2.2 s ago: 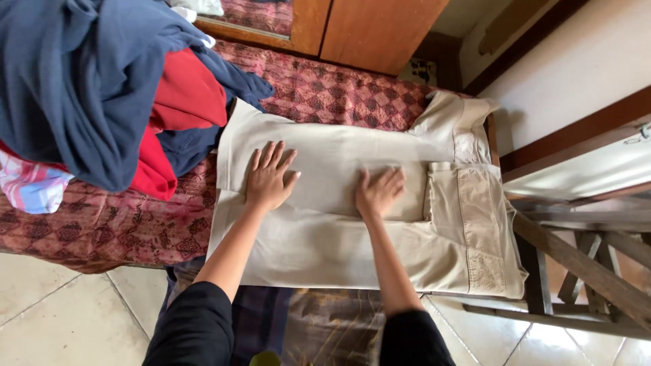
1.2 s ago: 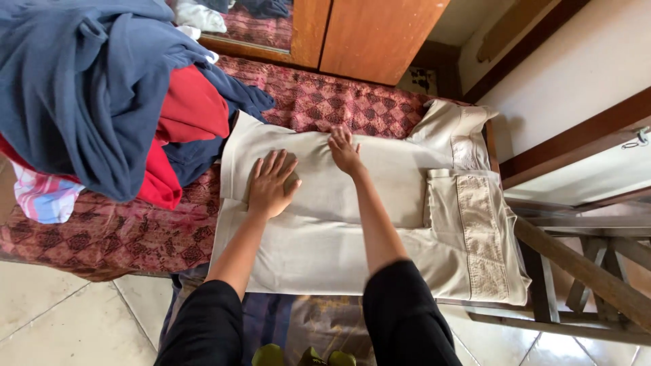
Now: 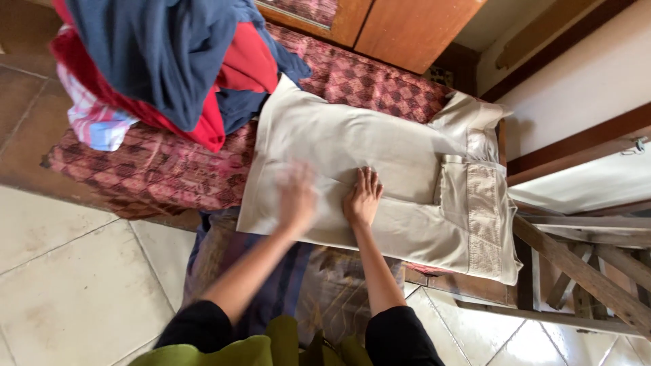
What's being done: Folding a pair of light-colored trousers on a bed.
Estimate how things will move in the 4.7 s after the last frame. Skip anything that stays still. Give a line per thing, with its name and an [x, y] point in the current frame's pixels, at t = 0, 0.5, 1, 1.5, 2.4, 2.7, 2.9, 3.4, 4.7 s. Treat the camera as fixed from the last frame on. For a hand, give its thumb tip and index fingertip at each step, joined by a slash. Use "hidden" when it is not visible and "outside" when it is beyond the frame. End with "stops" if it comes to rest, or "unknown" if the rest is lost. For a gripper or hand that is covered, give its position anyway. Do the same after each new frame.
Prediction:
left hand: [314, 189]/[312, 166] [286, 190]/[287, 167] [285, 191]/[287, 167] [285, 188]/[287, 164] [280, 174]/[281, 155] [274, 168]/[280, 154] [272, 165]/[273, 161] [371, 178]/[373, 163] [475, 168]/[478, 158]
right hand: [356, 184]/[361, 167] [336, 192]/[349, 174] [434, 237]/[446, 223] [425, 248]/[429, 228] [489, 236]/[503, 228] [479, 209]/[497, 207] [482, 207]/[493, 207] [471, 186]/[484, 165] [511, 198]/[521, 190]

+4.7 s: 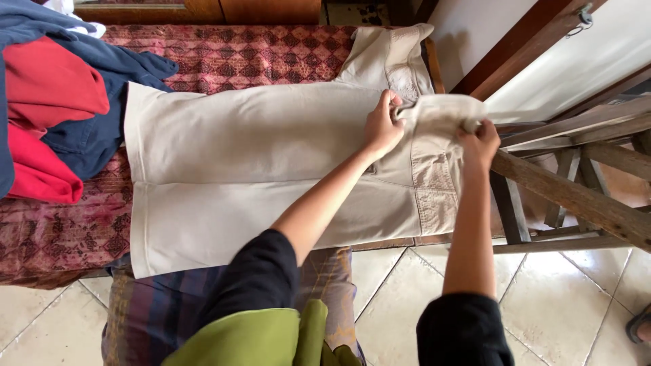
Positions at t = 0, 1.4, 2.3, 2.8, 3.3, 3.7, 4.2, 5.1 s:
light beige garment: [300, 168] [305, 168] [294, 163] [286, 171] [292, 173] [281, 177] [286, 181] [295, 177]
left hand: [402, 117]/[400, 104] [335, 227]/[335, 196] [149, 183]/[148, 179] [145, 246]/[124, 251] [155, 257]/[147, 261] [150, 261]/[147, 266] [211, 234]/[205, 221] [177, 204]/[173, 181]
right hand: [461, 133]/[470, 121] [398, 173]/[416, 158] [209, 193]/[226, 165] [293, 187]/[307, 165] [294, 188]/[307, 166] [200, 228]/[214, 200] [306, 193]/[323, 172] [221, 197]/[216, 175]

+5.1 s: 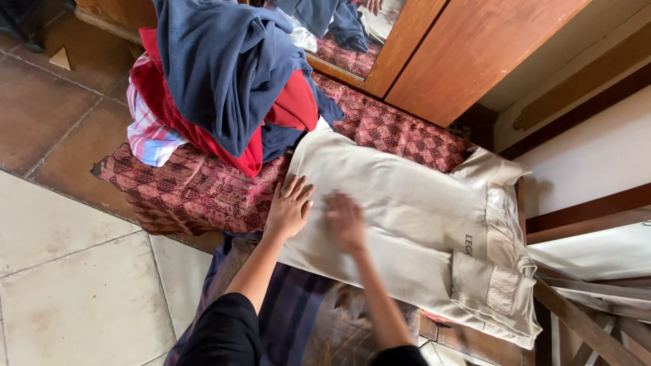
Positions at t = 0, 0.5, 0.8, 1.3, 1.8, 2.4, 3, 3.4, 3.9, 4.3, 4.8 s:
left hand: [310, 203]/[312, 185] [311, 201]/[312, 183] [312, 201]/[315, 181] [312, 201]/[314, 183] [312, 201]/[315, 181] [312, 200]/[315, 182] [357, 213]/[360, 192] [356, 213]/[358, 193] [354, 213]/[357, 193] [351, 219]/[357, 199] [370, 188]/[372, 171]
right hand: [334, 212]/[337, 195] [329, 177]/[345, 163] [377, 175]/[384, 162] [330, 173]/[343, 156] [409, 193]/[432, 195] [400, 196]/[416, 185] [420, 206]/[441, 202] [460, 257]/[478, 247] [432, 243]/[449, 239] [400, 207]/[417, 198] [402, 209]/[419, 199]

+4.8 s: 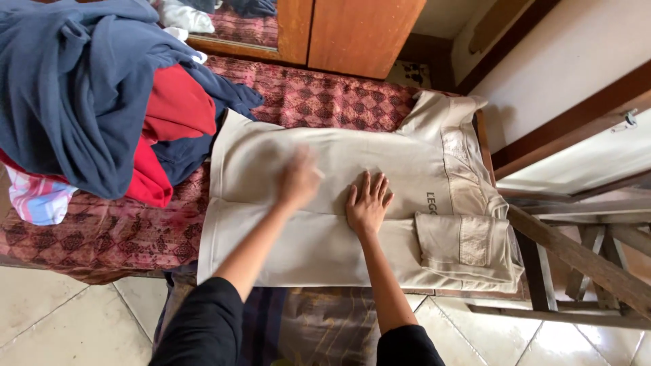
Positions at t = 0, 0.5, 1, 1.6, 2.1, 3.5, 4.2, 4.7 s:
left hand: [314, 174]/[312, 155] [295, 160]/[292, 138] [294, 161]/[291, 139] [296, 163]/[294, 141] [295, 162]/[294, 141] [267, 137]/[257, 113] stops
right hand: [353, 186]/[370, 170] [349, 179]/[367, 166] [330, 147]/[344, 129] [344, 157]/[356, 140] [433, 171]/[444, 161] [384, 157]/[399, 145] [436, 164]/[450, 153] [454, 185]/[464, 173]

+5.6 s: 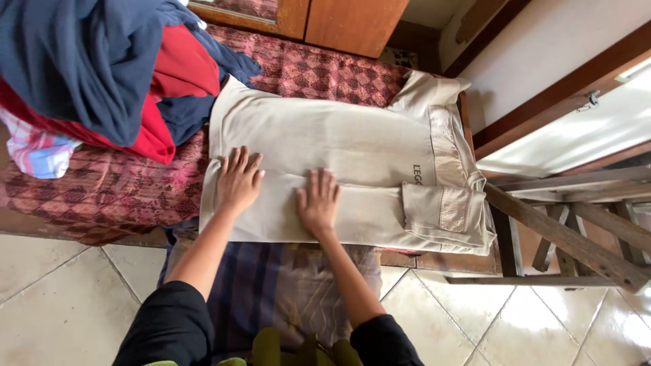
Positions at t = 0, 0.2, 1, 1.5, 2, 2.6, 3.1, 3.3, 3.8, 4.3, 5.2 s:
left hand: [269, 174]/[266, 154] [295, 205]/[295, 183] [273, 196]/[272, 172] [263, 193]/[256, 168] [257, 197]/[255, 174] [277, 210]/[274, 185] [273, 192]/[267, 169] [284, 207]/[281, 182] [305, 187]/[304, 165] [254, 148]/[246, 124] [252, 145]/[247, 122]
right hand: [307, 189]/[322, 170] [311, 195]/[321, 174] [338, 191]/[354, 171] [283, 200]/[299, 177] [307, 199]/[327, 181] [342, 193]/[359, 177] [316, 186]/[331, 165] [325, 192]/[347, 177] [340, 176]/[356, 160] [342, 172]/[361, 157] [313, 125]/[321, 106]

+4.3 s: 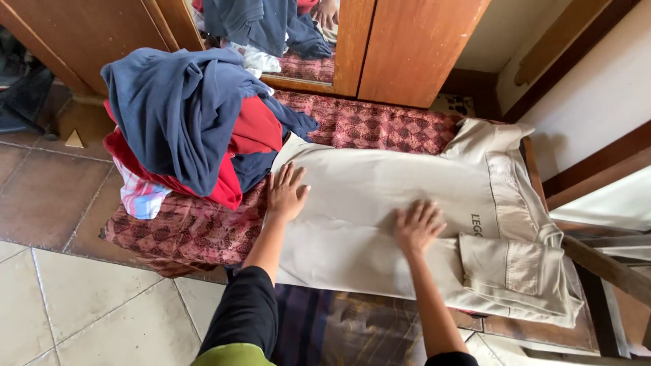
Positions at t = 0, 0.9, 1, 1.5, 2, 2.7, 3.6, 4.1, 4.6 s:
light beige garment: [415, 224] [415, 224] [415, 224] [415, 224] [415, 224] [406, 219] [408, 216] [415, 238] [417, 245]
left hand: [308, 187]/[303, 165] [307, 184]/[304, 164] [307, 183]/[303, 164] [304, 184]/[301, 164] [304, 183]/[302, 163] [351, 156]/[349, 144] [317, 145]/[304, 135] [274, 206]/[277, 206] [280, 252]/[278, 245]
right hand: [391, 213]/[411, 198] [364, 167]/[372, 150] [356, 180]/[365, 160] [416, 176]/[438, 165] [469, 199]/[478, 186] [413, 167]/[403, 138] [567, 177]/[577, 181] [573, 290]/[573, 282] [552, 328]/[551, 321]

